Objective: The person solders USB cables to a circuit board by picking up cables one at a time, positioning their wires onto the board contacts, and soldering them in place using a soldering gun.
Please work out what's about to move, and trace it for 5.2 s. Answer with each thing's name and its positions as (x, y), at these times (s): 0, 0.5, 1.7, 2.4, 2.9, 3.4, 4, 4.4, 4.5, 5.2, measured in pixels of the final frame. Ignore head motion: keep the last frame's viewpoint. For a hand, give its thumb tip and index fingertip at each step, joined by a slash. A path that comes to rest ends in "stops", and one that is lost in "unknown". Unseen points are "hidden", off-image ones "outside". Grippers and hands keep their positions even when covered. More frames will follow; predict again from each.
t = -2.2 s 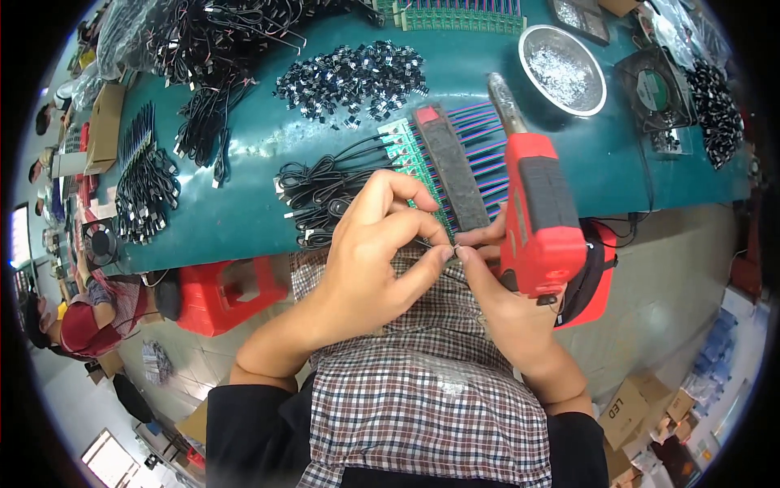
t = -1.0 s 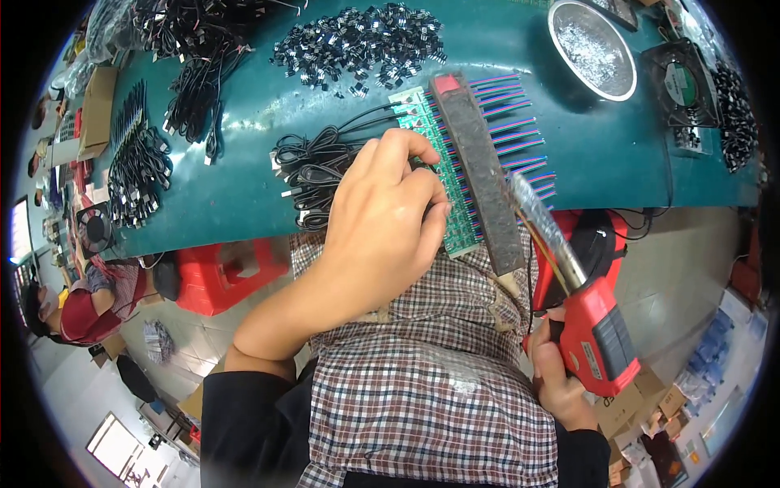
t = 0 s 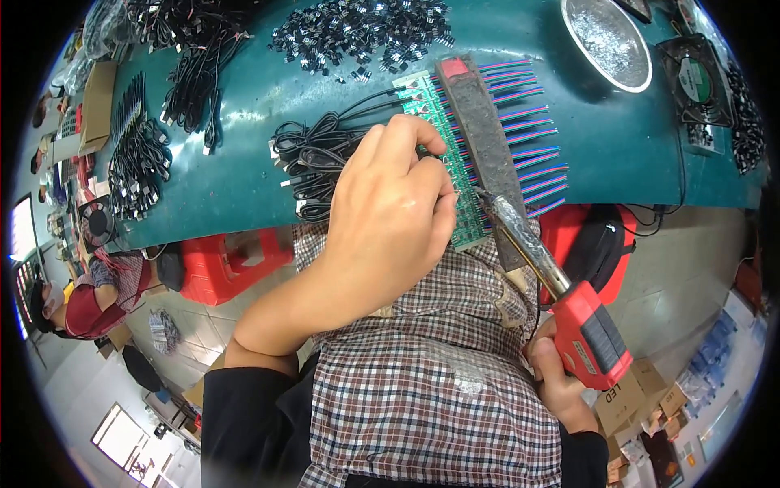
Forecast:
red soldering gun: (574, 305) (579, 309) (582, 313) (623, 301) (619, 293) (619, 293) (602, 236) (591, 249) (607, 248) (571, 309)
coiled black USB cable: (317, 198) (316, 198) (322, 195) (335, 201) (346, 205) (346, 205) (346, 205) (346, 205) (346, 205) hidden
coiled black USB cable: hidden hidden hidden hidden (251, 128) (257, 108) (366, 234) (354, 233) (345, 229) (329, 185)
left hand: (439, 197)/(434, 192) (442, 198)/(437, 192) (447, 195)/(446, 188) (419, 167)/(407, 150) (234, 143)/(221, 137) (268, 97)/(263, 93) (476, 316)/(476, 299) (470, 308)/(476, 296) (460, 286)/(462, 279) (441, 217)/(432, 221)
right hand: (529, 346)/(534, 330) (537, 345)/(543, 348) (533, 357)/(539, 335) (578, 337)/(575, 323) (576, 328)/(576, 321) (571, 330)/(572, 312) (492, 319)/(537, 268) (497, 311)/(508, 292) (510, 307)/(521, 284) (530, 354)/(536, 333)

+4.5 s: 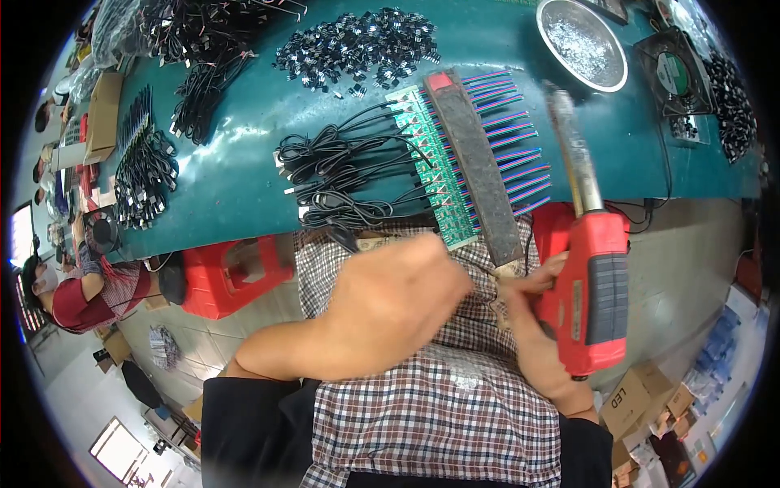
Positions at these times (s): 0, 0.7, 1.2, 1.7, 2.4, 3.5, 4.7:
red soldering gun: (594, 240) (565, 305) (560, 301) (572, 307) (568, 311) (579, 310) (586, 286)
coiled black USB cable: (345, 237) (331, 195) (333, 196) (333, 195) (332, 169) (338, 159) (345, 201)
left hand: (453, 282)/(455, 274) (434, 220)/(425, 223) (438, 215)/(428, 221) (437, 215)/(432, 218) (429, 228)/(441, 220) (430, 233)/(445, 220) (249, 148)/(239, 142)
right hand: (504, 304)/(513, 280) (527, 351)/(532, 330) (531, 340)/(531, 344) (534, 348)/(539, 343) (531, 353)/(536, 344) (538, 351)/(541, 345) (554, 325)/(554, 315)

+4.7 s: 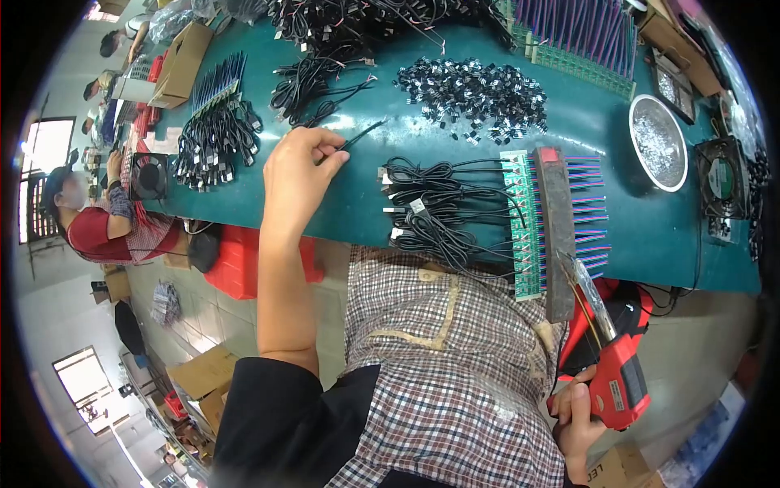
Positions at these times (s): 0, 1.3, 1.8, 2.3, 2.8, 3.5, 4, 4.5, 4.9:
red soldering gun: (611, 354) (626, 288) (634, 295) (628, 288) (629, 347) (582, 377) (588, 379) stops
coiled black USB cable: (329, 152) (501, 317) (496, 309) (505, 317) (427, 230) (434, 213) (434, 213) (434, 213) (434, 226)
left hand: (341, 153)/(333, 144) (520, 322)/(518, 315) (518, 307)/(514, 302) (524, 314)/(519, 309) (511, 275)/(505, 271) (516, 271)/(508, 269) (515, 271)/(511, 267) (516, 273)/(510, 267) (513, 279)/(510, 276)
right hand: (577, 383)/(578, 375) (531, 328)/(578, 289) (543, 323)/(592, 294) (537, 321)/(584, 289) (566, 381)/(586, 349) (546, 403)/(550, 398) (551, 404)/(552, 404) (550, 407)/(558, 392) (549, 410)/(552, 405)

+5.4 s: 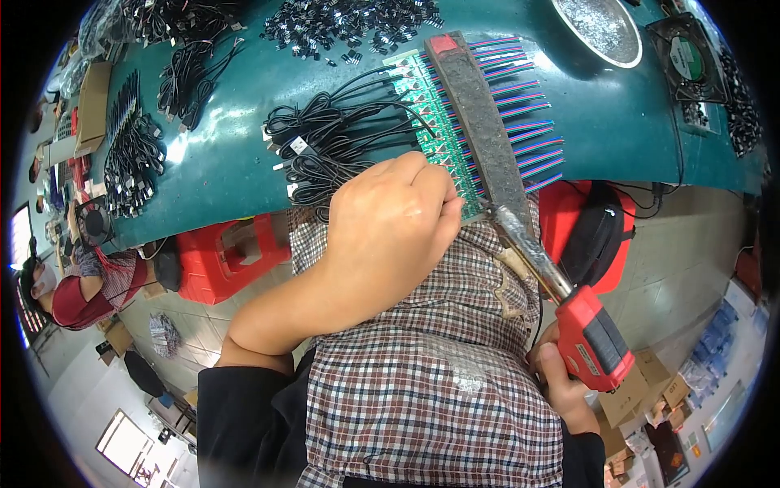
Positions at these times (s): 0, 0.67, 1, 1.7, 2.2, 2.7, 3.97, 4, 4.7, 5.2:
red soldering gun: (578, 309) (595, 302) (599, 292) (597, 288) (586, 211) (584, 214) (571, 308) (570, 308) (582, 313) (575, 316)
coiled black USB cable: hidden hidden hidden (126, 86) (427, 250) (445, 266) hidden hidden hidden hidden
left hand: (448, 203)/(440, 201) (456, 205)/(444, 201) (253, 65)/(245, 61) (88, 96)/(93, 88) (460, 246)/(446, 242) (463, 260)/(459, 257) (452, 213)/(448, 209) (452, 213)/(448, 210) (451, 211)/(449, 209) (455, 219)/(452, 218)
right hand: (540, 345)/(546, 342) (552, 338)/(556, 333) (561, 331)/(564, 325) (557, 327)/(560, 324) (480, 273)/(515, 242) (483, 268)/(517, 231) (536, 347)/(541, 336) (536, 346)/(540, 338) (542, 346)/(545, 348) (543, 351)/(545, 342)

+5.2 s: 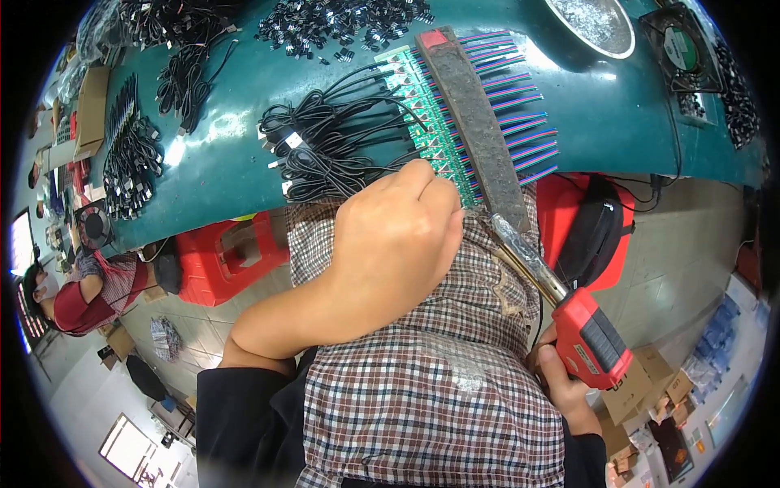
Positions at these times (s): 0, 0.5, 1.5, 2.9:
red soldering gun: (574, 311) (566, 301) (577, 311) (622, 296)
right hand: (542, 346)/(545, 337) (536, 341)/(537, 335) (538, 347)/(543, 343) (572, 325)/(571, 332)

